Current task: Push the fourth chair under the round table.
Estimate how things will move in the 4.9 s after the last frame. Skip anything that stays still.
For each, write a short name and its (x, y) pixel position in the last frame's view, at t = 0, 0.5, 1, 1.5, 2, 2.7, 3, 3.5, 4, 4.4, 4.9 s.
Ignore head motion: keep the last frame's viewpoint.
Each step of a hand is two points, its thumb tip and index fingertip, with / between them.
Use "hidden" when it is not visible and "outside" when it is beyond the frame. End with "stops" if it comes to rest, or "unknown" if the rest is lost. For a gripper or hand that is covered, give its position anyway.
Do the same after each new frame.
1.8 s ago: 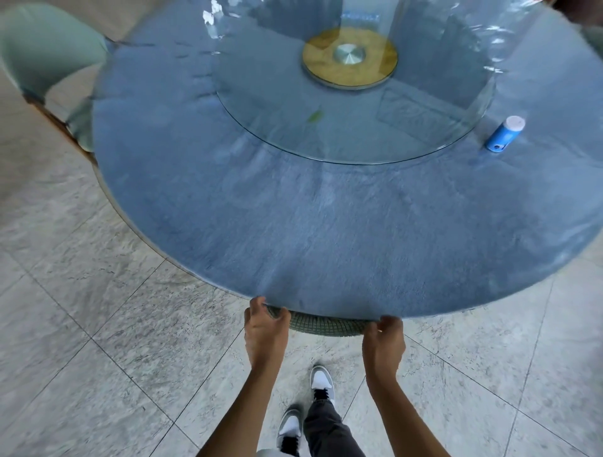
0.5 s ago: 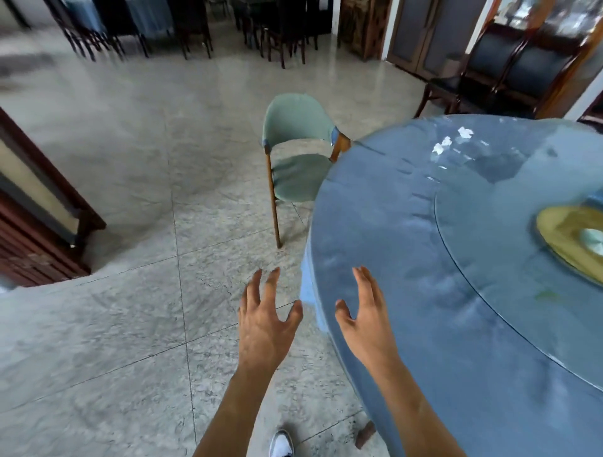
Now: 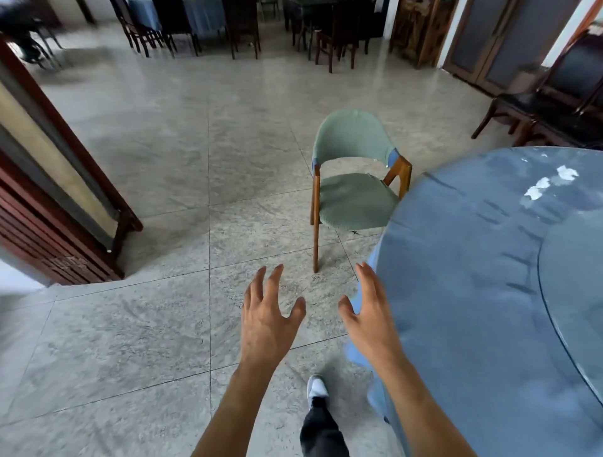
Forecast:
left hand: (303, 299)/(280, 265) (290, 183)/(273, 163) (264, 129)/(252, 115) (258, 89)/(250, 80) (281, 65)/(275, 57) (314, 48)/(314, 41) (341, 51)/(345, 44) (383, 63)/(396, 58) (381, 75)/(396, 81) (370, 95)/(383, 98) (360, 117)/(380, 121)
right hand: (343, 296)/(359, 263) (315, 186)/(326, 164) (284, 129)/(294, 116) (275, 95)/(283, 84) (293, 70)/(302, 62) (323, 57)/(333, 52) (348, 59)/(359, 55) (382, 69)/(394, 70) (363, 87)/(364, 90) (347, 97)/(342, 102) (336, 116)/(323, 125)

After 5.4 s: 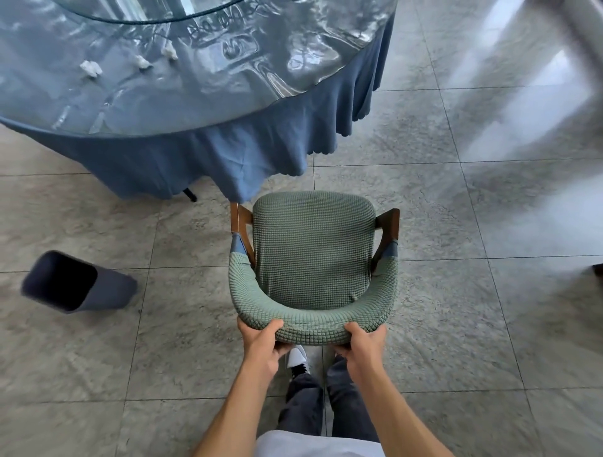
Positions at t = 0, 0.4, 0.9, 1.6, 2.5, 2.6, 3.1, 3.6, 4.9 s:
green upholstered wooden chair: (314, 266) (314, 266) (314, 266) (314, 266) (295, 144) (295, 141) (299, 120) (300, 104) (273, 31)
left hand: (282, 323)/(251, 308) (298, 322)/(261, 308) (327, 298)/(286, 294) (331, 246)/(294, 247) (282, 162)/(264, 161) (281, 158)/(263, 157) (282, 129)/(263, 129) (276, 112)/(260, 113) (242, 18)/(214, 2)
right hand: (346, 326)/(363, 315) (361, 315)/(372, 305) (384, 275)/(391, 264) (380, 217)/(386, 209) (343, 138)/(341, 134) (341, 133)/(338, 129) (333, 99)/(329, 92) (325, 85)/(325, 83) outside

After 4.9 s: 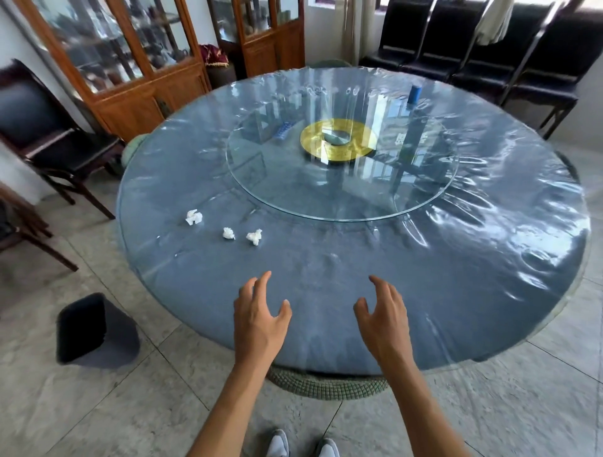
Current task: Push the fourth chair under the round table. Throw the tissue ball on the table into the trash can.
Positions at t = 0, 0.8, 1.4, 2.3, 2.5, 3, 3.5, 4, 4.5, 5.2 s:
left hand: (284, 304)/(267, 275) (282, 231)/(252, 185) (243, 242)/(210, 200) (67, 227)/(47, 195) (70, 218)/(50, 188) (131, 180)/(117, 154) (172, 185)/(169, 165) (186, 208)/(191, 192) (192, 227)/(201, 207) (196, 216)/(199, 213)
right hand: (360, 300)/(370, 279) (334, 220)/(353, 172) (286, 228)/(298, 183) (105, 213)/(116, 175) (112, 206)/(121, 172) (166, 177)/(179, 153) (201, 187)/(218, 172) (212, 216)/(231, 209) (220, 235)/(232, 229) (226, 229)/(228, 226)

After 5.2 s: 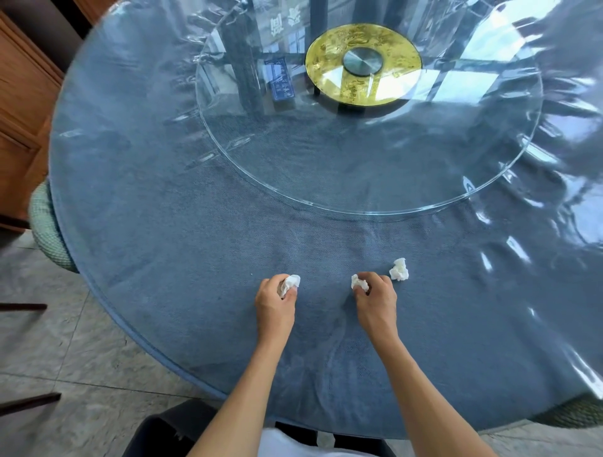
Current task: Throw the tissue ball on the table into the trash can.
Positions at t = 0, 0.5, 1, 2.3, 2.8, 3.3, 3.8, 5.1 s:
crumpled white tissue ball: (290, 284) (313, 268) (328, 269) (319, 265) (310, 272) (229, 337) outside outside
crumpled white tissue ball: (359, 283) (341, 266) (341, 273) (329, 264) (322, 266) (240, 322) outside outside
crumpled white tissue ball: (399, 270) (399, 270) (399, 270) (401, 265) (388, 254) (307, 278) (120, 452) outside
left hand: (292, 288)/(292, 280) (321, 269)/(319, 249) (343, 266)/(339, 252) (331, 264)/(324, 256) (324, 266)/(317, 268) (242, 321)/(237, 324) outside outside
right hand: (358, 284)/(353, 277) (340, 267)/(339, 261) (339, 273)/(338, 271) (396, 267)/(396, 260) (381, 258)/(380, 250) (305, 283)/(299, 274) (120, 452)/(115, 445) outside

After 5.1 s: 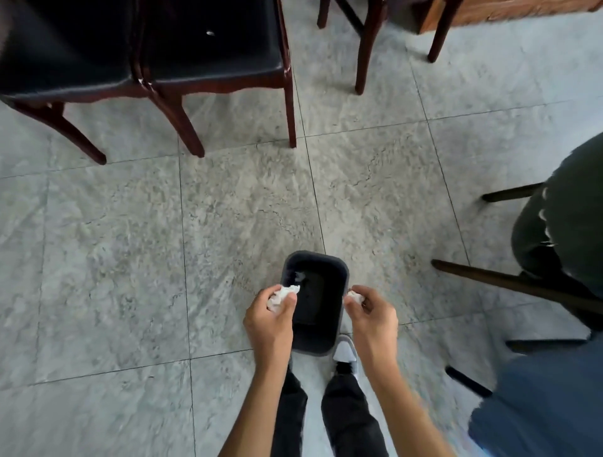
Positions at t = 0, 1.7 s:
crumpled white tissue ball: (278, 299) (299, 309)
crumpled white tissue ball: (291, 290) (306, 308)
crumpled white tissue ball: (355, 298) (311, 315)
left hand: (290, 294)/(284, 288) (302, 314)/(297, 311)
right hand: (349, 296)/(349, 289) (312, 316)/(315, 318)

